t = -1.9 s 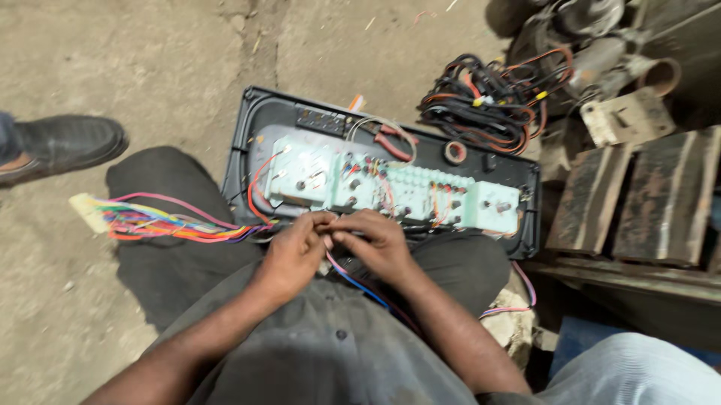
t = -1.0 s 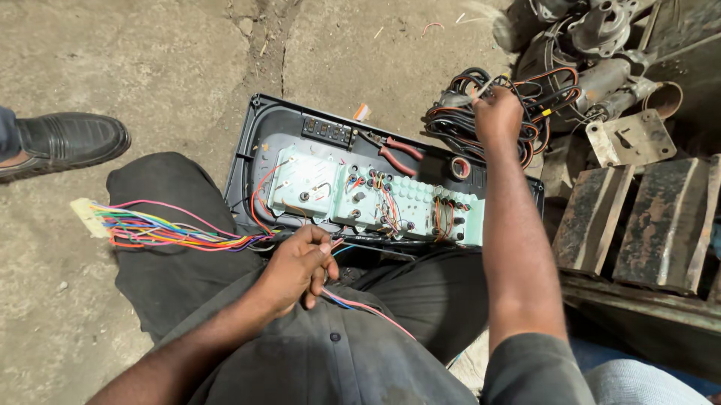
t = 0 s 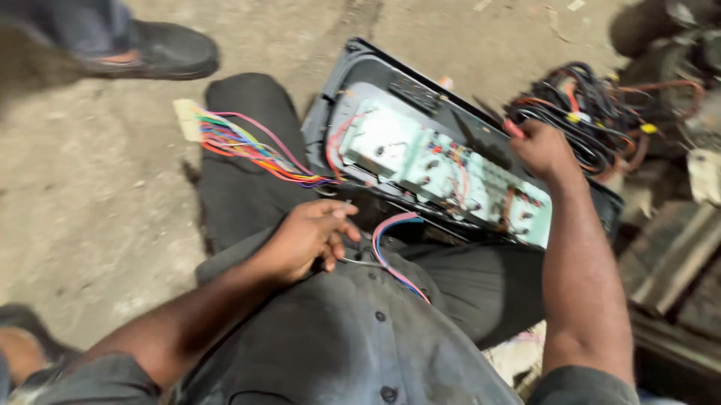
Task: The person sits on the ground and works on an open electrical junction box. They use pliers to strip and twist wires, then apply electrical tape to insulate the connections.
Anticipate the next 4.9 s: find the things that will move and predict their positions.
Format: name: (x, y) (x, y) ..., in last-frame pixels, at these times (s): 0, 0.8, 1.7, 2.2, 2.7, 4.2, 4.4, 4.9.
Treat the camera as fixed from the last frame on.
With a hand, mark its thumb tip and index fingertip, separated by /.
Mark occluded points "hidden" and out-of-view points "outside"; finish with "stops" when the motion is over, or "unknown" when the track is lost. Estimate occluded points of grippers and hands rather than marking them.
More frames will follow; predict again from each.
red-handled needle-nose pliers: (513, 129) (405, 225) (389, 223) (386, 225) (431, 211) (426, 217) (465, 233) (415, 238)
long bunch of pink, blue, grey and brown wires: (381, 259) (383, 242) (371, 236) (373, 233) (383, 247) (391, 260) (407, 266) (395, 229)
left hand: (342, 213)/(353, 213) (362, 210)/(370, 208) (364, 217)/(366, 218) (366, 215)/(363, 212) (350, 199)/(354, 200) (376, 214)/(389, 222) (376, 209)/(386, 214) (379, 202)/(385, 202)
right hand: (503, 131)/(510, 124) (411, 263)/(403, 231) (394, 262)/(397, 224) (390, 258)/(393, 231) (414, 237)/(411, 223) (408, 235)/(407, 228) (460, 256)/(465, 240) (413, 270)/(405, 248)

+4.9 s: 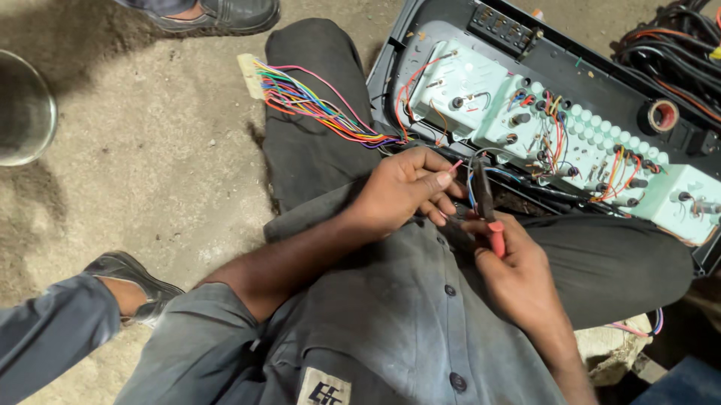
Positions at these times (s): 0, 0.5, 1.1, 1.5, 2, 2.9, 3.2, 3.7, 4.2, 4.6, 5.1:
red-handled needle-nose pliers: (488, 216) (470, 204) (466, 199) (462, 200) (461, 195) (500, 194) (496, 189) (504, 198) (502, 202) (496, 203) (493, 205)
long bunch of pink, blue, grey and brown wires: (465, 205) (453, 215) (452, 214) (449, 209) (449, 210) (461, 225) (465, 212) (473, 221) (460, 239) (477, 229) (458, 232)
left hand: (448, 174)/(455, 175) (444, 185)/(448, 183) (447, 186)/(446, 185) (445, 185)/(447, 191) (442, 183)/(444, 178) (461, 154)/(480, 124) (476, 172)/(482, 159) (447, 129)/(473, 111) (478, 186)/(478, 190) (477, 197)/(488, 179) (480, 184)/(473, 194)
right hand: (483, 251)/(474, 226) (470, 238)/(479, 200) (468, 237)/(477, 201) (470, 229)/(477, 197) (461, 233)/(466, 222) (489, 225)/(500, 205) (493, 225)/(506, 197) (502, 231)/(500, 213) (502, 234)/(502, 212) (490, 245)/(490, 229) (491, 238)/(495, 210)

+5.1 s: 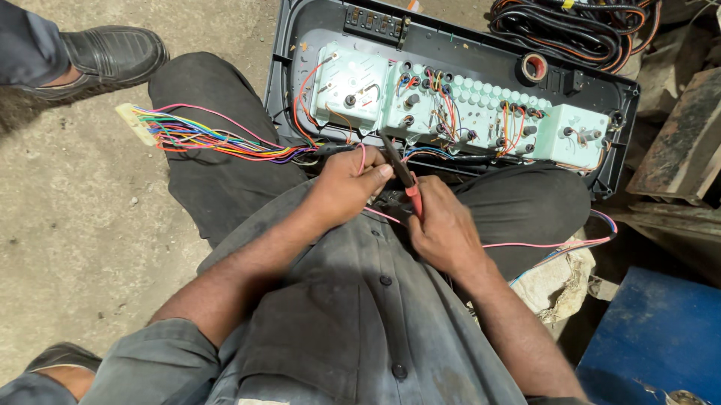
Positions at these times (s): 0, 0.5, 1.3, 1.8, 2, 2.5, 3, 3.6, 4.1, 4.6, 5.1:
red-handled needle-nose pliers: (408, 182) (388, 167) (435, 159) (435, 178) (450, 182) (492, 204) (504, 203) (479, 198) (483, 197) (489, 181) (624, 189)
long bunch of pink, blue, grey and brown wires: (385, 216) (370, 207) (396, 217) (368, 221) (377, 215) (426, 212) (420, 219) (411, 212) (419, 211) (422, 221) (432, 238)
left hand: (391, 167)/(389, 177) (388, 167)/(356, 171) (363, 162)/(359, 162) (277, 167)/(291, 164) (108, 132)/(134, 135) (428, 156)/(423, 164) (387, 153)/(390, 149) (385, 151)/(399, 150) (409, 169)/(406, 159) (395, 171)/(390, 147) (353, 147)/(350, 127)
right hand: (416, 213)/(411, 186) (399, 208)/(377, 194) (422, 205)/(411, 172) (423, 198)/(424, 189) (434, 199)/(434, 190) (458, 213)/(463, 206) (468, 211)/(472, 204) (451, 210)/(449, 209) (454, 210)/(453, 207) (463, 200)/(461, 195) (583, 206)/(584, 198)

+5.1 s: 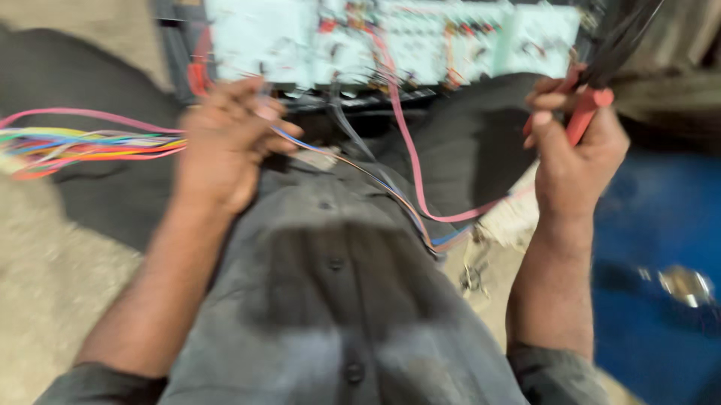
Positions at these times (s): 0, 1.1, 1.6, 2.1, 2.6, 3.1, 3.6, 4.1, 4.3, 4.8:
red-handled needle-nose pliers: (588, 84) (443, 118) (388, 124) (356, 148) (436, 109) (449, 108) (402, 128) (379, 139) (387, 137) (364, 133)
long bunch of pink, blue, grey and brown wires: (389, 191) (380, 186) (345, 197) (345, 187) (374, 160) (372, 159) (347, 149) (347, 164) (366, 162) (360, 157)
left hand: (268, 113)/(259, 87) (314, 122)/(311, 114) (305, 130)/(320, 133) (308, 131)/(321, 133) (320, 109)/(319, 105) (336, 95)/(335, 84) (305, 112)/(334, 115) (311, 128)/(339, 130) (331, 125)/(346, 122) (335, 127)/(336, 128)
right hand: (544, 115)/(544, 105) (421, 149)/(416, 135) (382, 162)/(370, 144) (382, 191)/(357, 149) (422, 146)/(416, 115) (430, 148)/(424, 117) (397, 172)/(380, 140) (392, 178)/(372, 141) (392, 176)/(372, 142) (378, 173)/(363, 136)

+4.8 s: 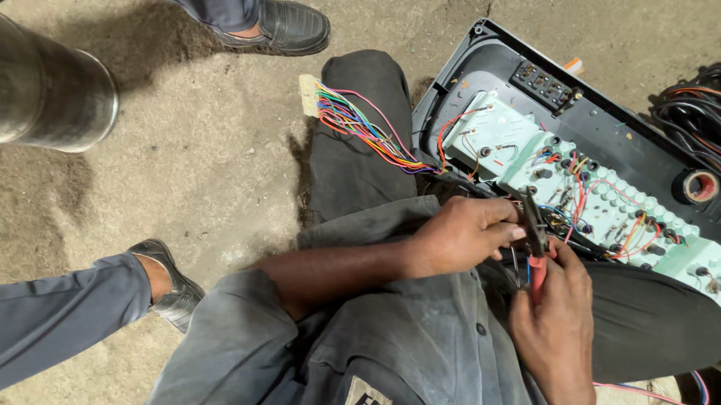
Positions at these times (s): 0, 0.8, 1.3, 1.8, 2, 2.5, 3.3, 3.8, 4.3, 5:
red-handled needle-nose pliers: (537, 251) (512, 245) (494, 251) (491, 240) (490, 245) (591, 270) (645, 304) (586, 273) (563, 268) (543, 268)
long bunch of pink, blue, grey and brown wires: (520, 264) (507, 257) (528, 241) (530, 240) (535, 254) (510, 252) (518, 307) (537, 304) (529, 277) (510, 281)
left hand: (519, 231)/(514, 231) (494, 231)/(494, 228) (469, 232)/(475, 238) (475, 210)/(464, 226) (473, 208)/(459, 226) (467, 214)/(452, 202) (563, 220)/(572, 219) (570, 233)/(564, 240) (558, 246)/(561, 235) (539, 247)/(531, 257)
right hand: (525, 286)/(536, 253) (518, 280)/(526, 253) (502, 276)/(510, 252) (499, 284)/(481, 273) (500, 302)/(475, 286) (558, 306)/(564, 279) (591, 318)/(611, 292) (574, 311)/(582, 267) (555, 313)/(564, 269) (539, 281)/(548, 261)

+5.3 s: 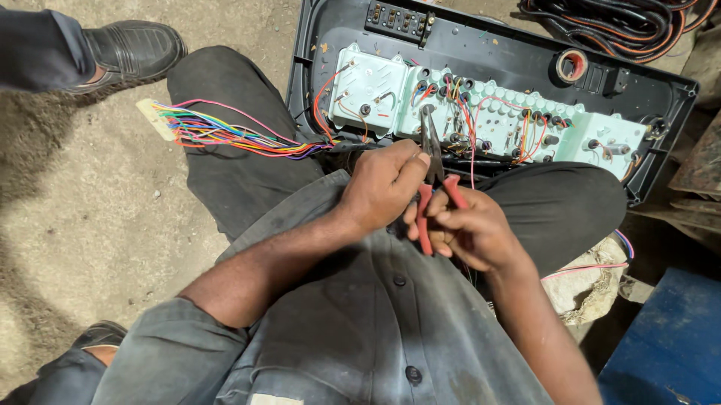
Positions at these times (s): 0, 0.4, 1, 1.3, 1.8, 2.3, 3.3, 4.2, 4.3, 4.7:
red-handled needle-nose pliers: (437, 182) (475, 158) (499, 58) (490, 45) stops
long bunch of pink, blue, grey and brown wires: (415, 202) (406, 201) (389, 223) (366, 217) (384, 226) (406, 241) (329, 219) (297, 183) (299, 182) (304, 187)
multicolored wiring harness with cream connector: (223, 132) (223, 132) (223, 132) (223, 132) (223, 132) (223, 132) (223, 132) (191, 115) (197, 113) (212, 90)
left hand: (420, 159)/(413, 177) (394, 156)/(383, 167) (270, 193)/(285, 191) (204, 186)/(216, 179) (236, 198)/(248, 192) (300, 187)/(316, 186) (256, 190)/(258, 188) (210, 139)/(222, 145) (215, 141)/(223, 147) (217, 149)/(227, 155)
right hand: (436, 219)/(426, 215) (464, 195)/(453, 162) (492, 78)/(509, 64) (459, 58)/(466, 38) (499, 158)/(507, 171) (471, 220)/(460, 205) (281, 120)/(279, 106) (209, 121)/(228, 135) (208, 121)/(222, 128) (231, 73)/(228, 65)

